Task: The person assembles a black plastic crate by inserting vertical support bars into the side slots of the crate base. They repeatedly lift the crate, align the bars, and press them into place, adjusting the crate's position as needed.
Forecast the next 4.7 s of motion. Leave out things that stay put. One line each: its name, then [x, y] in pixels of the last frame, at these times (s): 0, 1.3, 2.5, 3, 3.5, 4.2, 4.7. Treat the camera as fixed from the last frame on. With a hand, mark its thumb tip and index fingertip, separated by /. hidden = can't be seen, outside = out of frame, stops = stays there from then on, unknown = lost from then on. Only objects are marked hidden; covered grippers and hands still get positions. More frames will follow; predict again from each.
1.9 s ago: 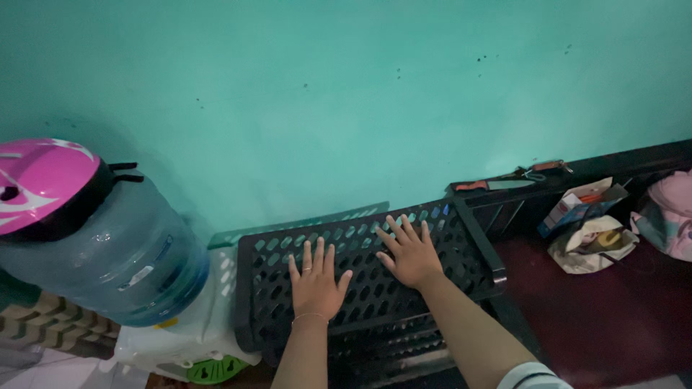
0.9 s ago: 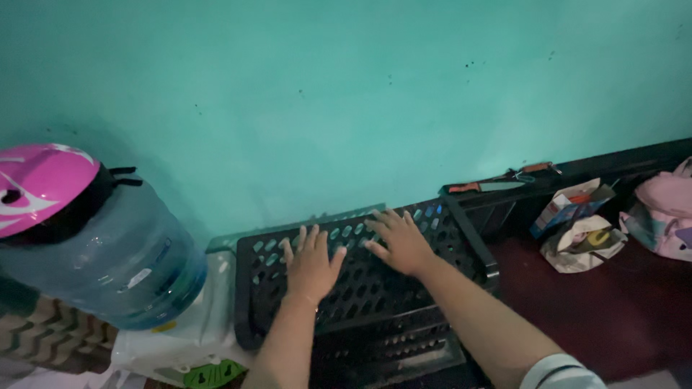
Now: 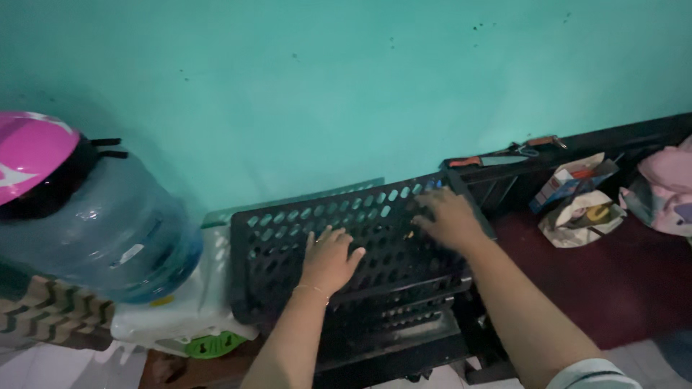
left hand: [362, 250]/[350, 238] [475, 273]/[496, 246] [502, 273]/[489, 247] [463, 201]/[443, 179] [471, 209]/[440, 190] [471, 202]/[449, 173] [442, 206]/[428, 190]
right hand: [418, 220]/[420, 196] [475, 267]/[471, 254] [475, 273]/[467, 255] [462, 223]/[457, 205] [465, 236]/[449, 204] [449, 205]/[443, 200] [450, 213]/[458, 211]

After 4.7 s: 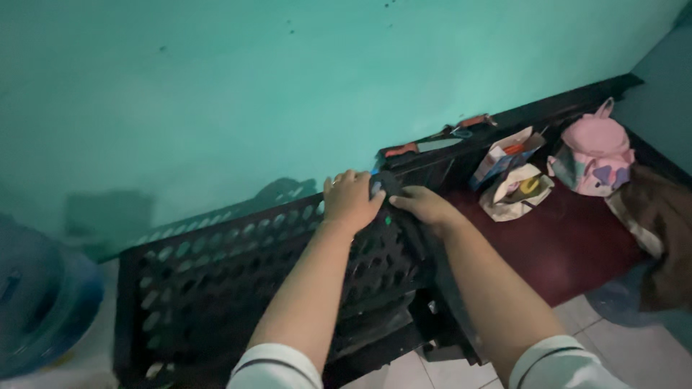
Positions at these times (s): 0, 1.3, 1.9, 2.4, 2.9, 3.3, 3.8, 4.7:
black perforated plastic shelf panel: [276, 276] [269, 290] [269, 290] [271, 287] [258, 287] [268, 271] [281, 270] [279, 259]
left hand: [381, 194]/[366, 178] [134, 368]/[80, 348] [168, 376]/[142, 357] [152, 364]/[154, 350] [154, 364]/[154, 350] [132, 342]/[147, 314] [134, 289]/[122, 266] [125, 263]/[128, 251]
right hand: [392, 199]/[402, 193] [155, 367]/[118, 334] outside outside outside [85, 360]/[83, 341] [124, 255]/[143, 247] [95, 216]/[145, 227]

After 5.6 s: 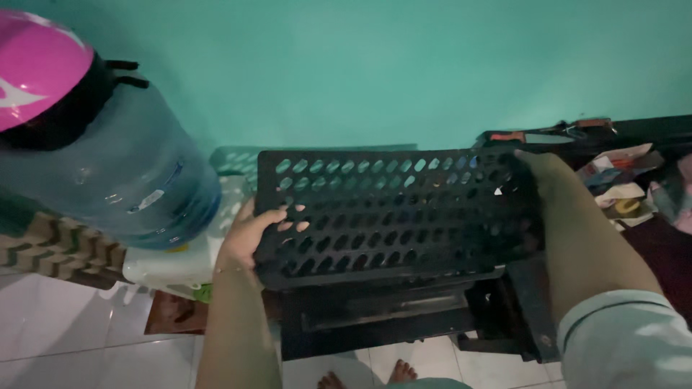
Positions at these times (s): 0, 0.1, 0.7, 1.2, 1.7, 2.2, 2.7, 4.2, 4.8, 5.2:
black perforated plastic shelf panel: [398, 214] [397, 214] [391, 219] [395, 204] [411, 201] [523, 177] [566, 155] [529, 236] [500, 253] [499, 264]
left hand: [282, 211]/[285, 195] [279, 211]/[283, 196] [272, 217]/[276, 201] [268, 209]/[272, 193] [315, 171]/[308, 142] [481, 116]/[436, 87] [548, 145]/[516, 129] [537, 294]/[557, 273] [500, 292]/[505, 266] [500, 304]/[502, 284]
right hand: [515, 148]/[513, 162] [514, 146]/[511, 161] [503, 159]/[504, 172] [514, 148]/[512, 159] [513, 184]/[523, 172] [589, 239]/[544, 194] [553, 246]/[567, 237] [532, 296]/[539, 280] [497, 276]/[499, 274] [490, 285]/[490, 279]

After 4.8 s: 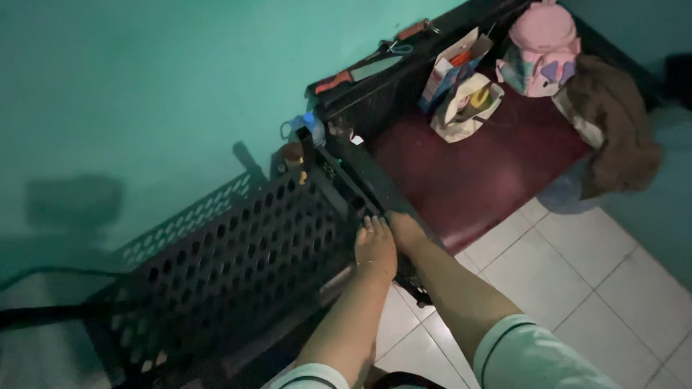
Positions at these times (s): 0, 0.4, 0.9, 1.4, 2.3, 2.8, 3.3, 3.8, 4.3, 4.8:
black perforated plastic shelf panel: [368, 211] [375, 221] [380, 229] [375, 220] [382, 271] stops
black plastic support bar: [359, 207] [359, 207] [359, 207] [359, 207] [349, 199] [345, 146] [329, 144] [313, 148] [312, 145] [312, 118]
black plastic support bar: [307, 149] [307, 149] [307, 149] [307, 149] [307, 149] [307, 149] [307, 149] [303, 151] [303, 152] [298, 129]
left hand: [385, 246]/[381, 219] [392, 256]/[390, 234] [393, 260]/[387, 241] [389, 244]/[392, 224] [338, 256]/[345, 230] [334, 273]/[354, 222] [317, 229]/[323, 184] [307, 223]/[322, 182] [318, 223]/[319, 178] [319, 220]/[320, 180]
right hand: [383, 228]/[387, 223] [384, 237]/[383, 230] [382, 242]/[382, 232] [388, 225]/[385, 213] [340, 205]/[345, 194] [325, 152]/[328, 145] [312, 148]/[319, 144] [303, 158]/[312, 137] [302, 154]/[308, 139] [295, 119]/[303, 101]

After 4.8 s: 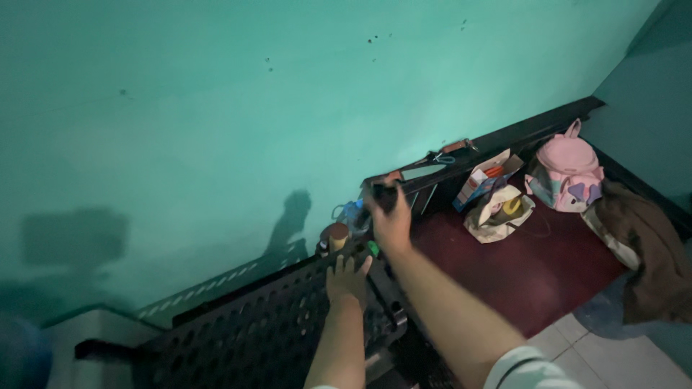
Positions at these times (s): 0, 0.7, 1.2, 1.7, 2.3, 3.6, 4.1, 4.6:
black plastic support bar: [386, 200] [362, 214] [330, 242] [315, 269] [310, 299] [313, 306] [319, 298] [319, 298]
black plastic support bar: [370, 207] [346, 228] [319, 255] [300, 274] [299, 290] [307, 314] [314, 297] [314, 297]
left hand: [365, 294]/[369, 255] [352, 253]/[337, 230] [325, 284]/[305, 259] [309, 300]/[291, 284] [307, 320]/[296, 302] [252, 381]/[242, 363] outside outside
right hand: [368, 199]/[376, 185] [341, 215]/[346, 209] [311, 263]/[318, 246] [298, 292]/[297, 281] [305, 310]/[303, 299] [300, 307]/[318, 273] [183, 386]/[164, 352] outside

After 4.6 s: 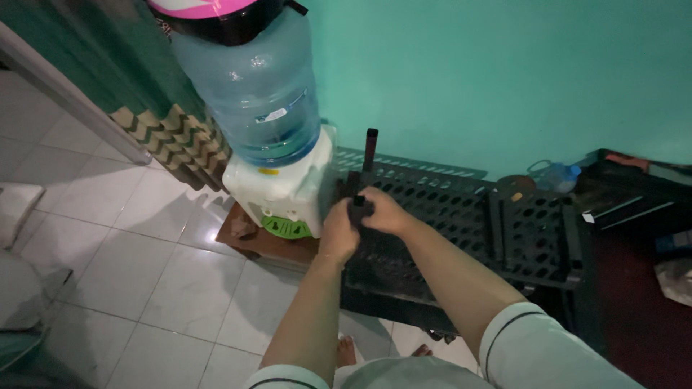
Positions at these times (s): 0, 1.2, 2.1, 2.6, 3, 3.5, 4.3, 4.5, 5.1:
black plastic support bar: [357, 210] [360, 210] [400, 155] [391, 148] [387, 149] [399, 123] [476, 193] [488, 198] [514, 235]
black plastic support bar: [370, 151] [370, 151] [370, 151] [370, 151] [373, 158] [373, 129] [449, 192] [463, 203] [476, 220]
left hand: [348, 217]/[347, 195] [354, 232]/[356, 217] [368, 197]/[360, 173] [368, 192]/[366, 173] [365, 192]/[371, 179] [364, 190]/[371, 177] [459, 197]/[442, 190] [471, 216]/[455, 201] [488, 231]/[470, 221]
right hand: [363, 221]/[355, 203] [357, 220]/[365, 203] [386, 164]/[396, 161] [373, 153]/[386, 141] [370, 152]/[380, 145] [375, 120]/[389, 117] [456, 180]/[464, 192] [471, 192]/[475, 196] [516, 239]/[532, 224]

